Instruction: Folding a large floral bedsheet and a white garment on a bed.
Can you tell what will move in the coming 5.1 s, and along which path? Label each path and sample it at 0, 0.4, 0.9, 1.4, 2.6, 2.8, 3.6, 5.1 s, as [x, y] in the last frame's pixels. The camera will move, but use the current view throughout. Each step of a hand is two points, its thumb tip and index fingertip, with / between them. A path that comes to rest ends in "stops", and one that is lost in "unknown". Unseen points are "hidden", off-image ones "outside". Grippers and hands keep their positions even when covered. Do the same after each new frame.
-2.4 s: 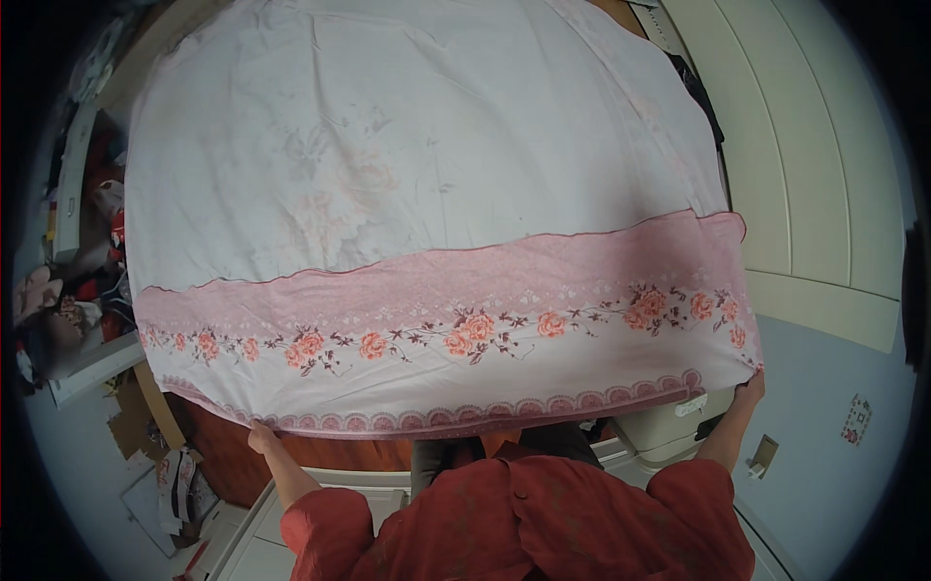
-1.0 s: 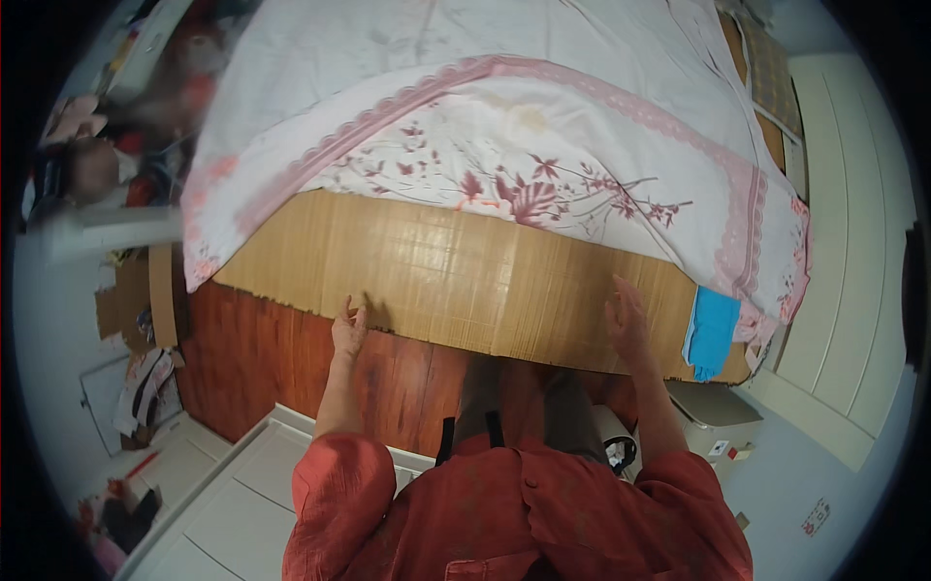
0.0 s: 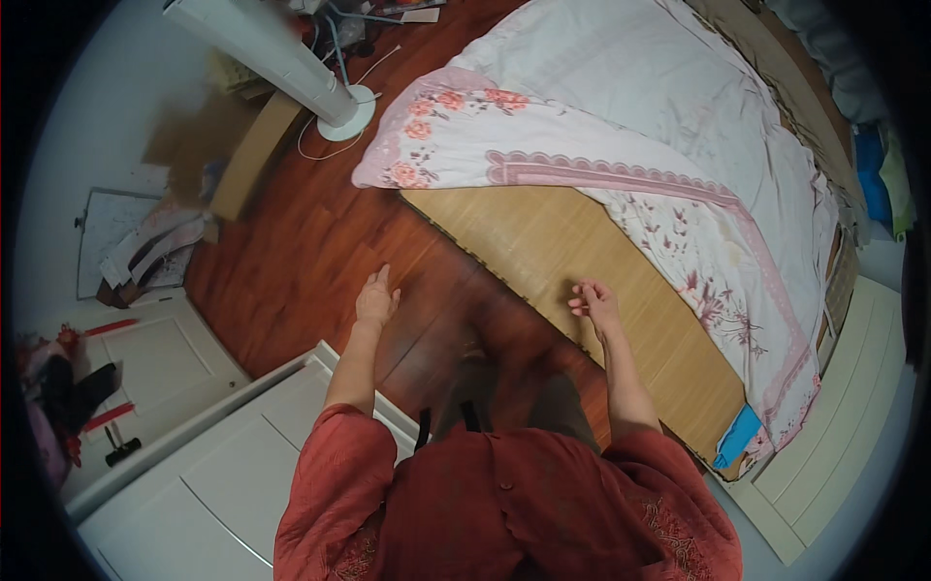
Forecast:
white and pink floral bedsheet: [655, 153] [655, 153] [595, 110] [588, 60] [579, 83] [586, 85] [686, 208] [686, 208]
left hand: [396, 293]/[384, 265] [371, 231]/[367, 202] [355, 192]/[365, 181] [378, 40]/[384, 38] [450, 87]/[441, 81] [432, 87]/[430, 87] [436, 95]/[453, 75] [602, 350]/[636, 349]
right hand: [584, 283]/[578, 281] [515, 209]/[508, 214] [511, 185]/[508, 187] [548, 100]/[540, 104] [502, 119]/[516, 101] [504, 107]/[509, 93] [476, 147]/[493, 132] [596, 451]/[603, 446]

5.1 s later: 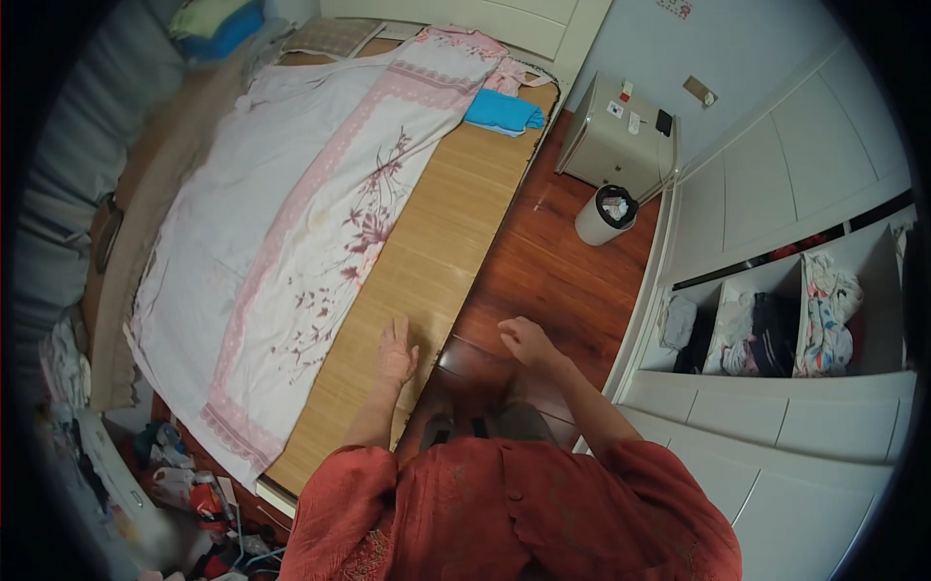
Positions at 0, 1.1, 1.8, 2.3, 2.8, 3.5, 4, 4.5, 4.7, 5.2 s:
white and pink floral bedsheet: [291, 232] [291, 232] [380, 153] [385, 107] [370, 76] [374, 79] [376, 69] [412, 78] [412, 74] [428, 70]
left hand: [414, 350]/[404, 318] [441, 236]/[425, 242] [420, 234]/[425, 235] [444, 158]/[444, 165] [443, 79]/[424, 88] [416, 63]/[405, 70] [416, 52]/[405, 53] [421, 61]/[422, 55] [415, 60]/[414, 61] [456, 9]/[455, 5]
right hand: [505, 336]/[502, 327] [523, 98]/[519, 106] [498, 70]/[495, 65] [486, 48]/[485, 47] [485, 78]/[470, 73] [498, 73]/[489, 59] [510, 81]/[503, 77] [508, 80]/[494, 70] [507, 77]/[495, 68] [526, 80]/[521, 82]

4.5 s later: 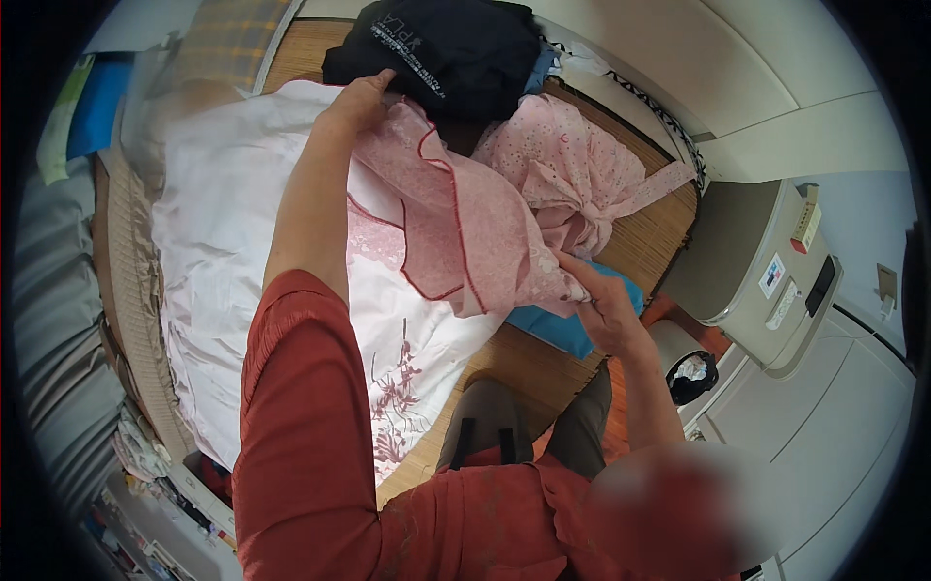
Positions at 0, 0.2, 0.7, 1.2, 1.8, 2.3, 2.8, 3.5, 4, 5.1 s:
white and pink floral bedsheet: [356, 269] [352, 263] [387, 236] [382, 247] [412, 227] [355, 276] [362, 341] [351, 423] [366, 416] [305, 289]
left hand: [391, 99]/[394, 75] [377, 99]/[377, 98] outside [442, 159]/[464, 119] [490, 63]/[478, 24] [457, 363]/[418, 351] [437, 410]/[413, 396] [396, 465]/[390, 459] [457, 495]/[451, 493] [455, 484]/[447, 479]
right hand: [585, 298]/[557, 252] [583, 295]/[561, 254] [636, 202]/[623, 189] [620, 182]/[621, 169] [655, 157]/[640, 164] [622, 151]/[615, 144] [646, 152]/[624, 138] [679, 121]/[687, 125] [725, 186]/[726, 178] [478, 408]/[447, 396]

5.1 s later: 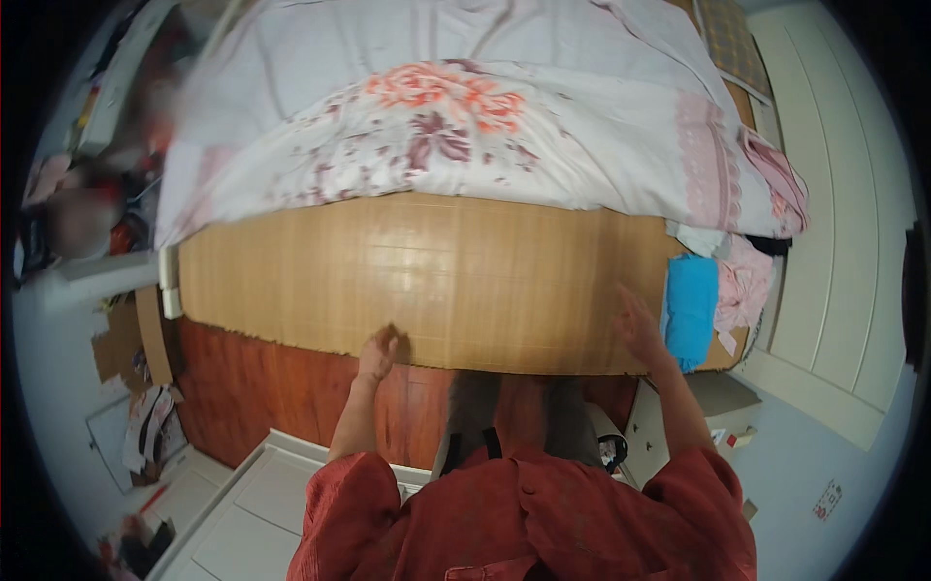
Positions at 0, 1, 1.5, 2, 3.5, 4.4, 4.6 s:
white and pink floral bedsheet: [465, 94] [465, 94] [465, 94] [465, 94] [230, 168] [198, 180] [183, 185]
left hand: [393, 341]/[384, 327] [242, 351]/[230, 334] [186, 316]/[176, 302] [185, 236]/[178, 217] [144, 303]/[144, 298] [134, 259]/[140, 247] [130, 267]/[142, 252]
right hand: [620, 321]/[622, 290] [389, 295]/[388, 276] [299, 272]/[301, 257] [313, 214]/[299, 182] [247, 272]/[247, 268] [221, 258]/[224, 241] [169, 267]/[163, 236]

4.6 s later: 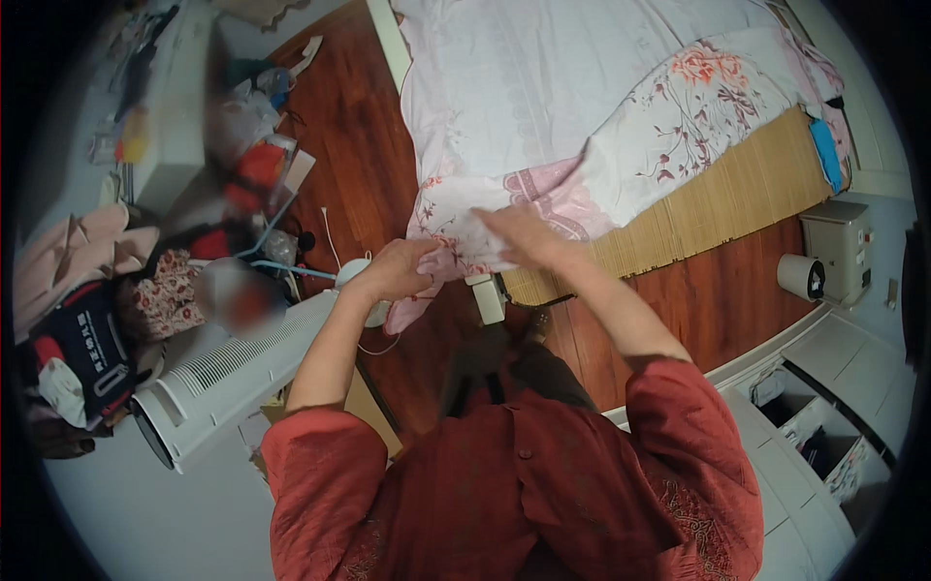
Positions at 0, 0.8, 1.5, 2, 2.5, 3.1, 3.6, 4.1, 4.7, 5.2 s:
white and pink floral bedsheet: [596, 102] [578, 122] [554, 114] [555, 123] [550, 97] [572, 92] [575, 94] [602, 53] stops
left hand: [429, 281]/[440, 251] [409, 108]/[399, 119] [410, 168]/[408, 159] [383, 166]/[390, 171] [380, 201]/[380, 185] [374, 142]/[369, 136] [362, 144]/[374, 148] [393, 179]/[387, 171] [570, 252]/[574, 217] [608, 202]/[603, 171]
right hand: [504, 255]/[478, 213] [467, 261]/[460, 241] [433, 209]/[437, 195] [445, 200]/[447, 188] [429, 102]/[433, 92] [489, 93]/[496, 86] [505, 145]/[515, 135] [569, 220]/[576, 210] [678, 288]/[679, 281] [735, 232]/[732, 227]

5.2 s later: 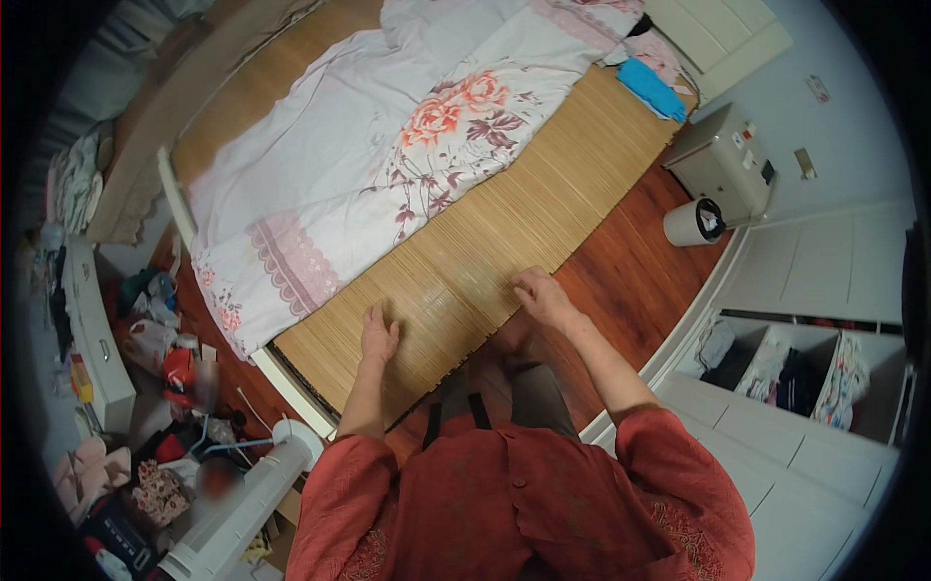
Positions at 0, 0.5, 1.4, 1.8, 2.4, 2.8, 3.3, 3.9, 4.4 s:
white and pink floral bedsheet: [400, 131] [400, 131] [401, 131] [388, 162] [376, 157] [379, 149] [415, 132] [454, 114] [474, 83]
left hand: [395, 325]/[379, 300] [404, 290]/[378, 276] [327, 212]/[325, 213] [338, 235]/[320, 232] [323, 229]/[322, 230] [311, 204]/[291, 196] [403, 259]/[392, 229] [410, 295]/[393, 270] [527, 181]/[514, 151]
right hand: [519, 291]/[517, 285] [513, 179]/[506, 175] [453, 122]/[438, 113] [444, 118]/[431, 117] [482, 81]/[472, 81] [459, 73]/[451, 61] [555, 126]/[565, 138] [543, 160]/[544, 165] [591, 162]/[589, 164]

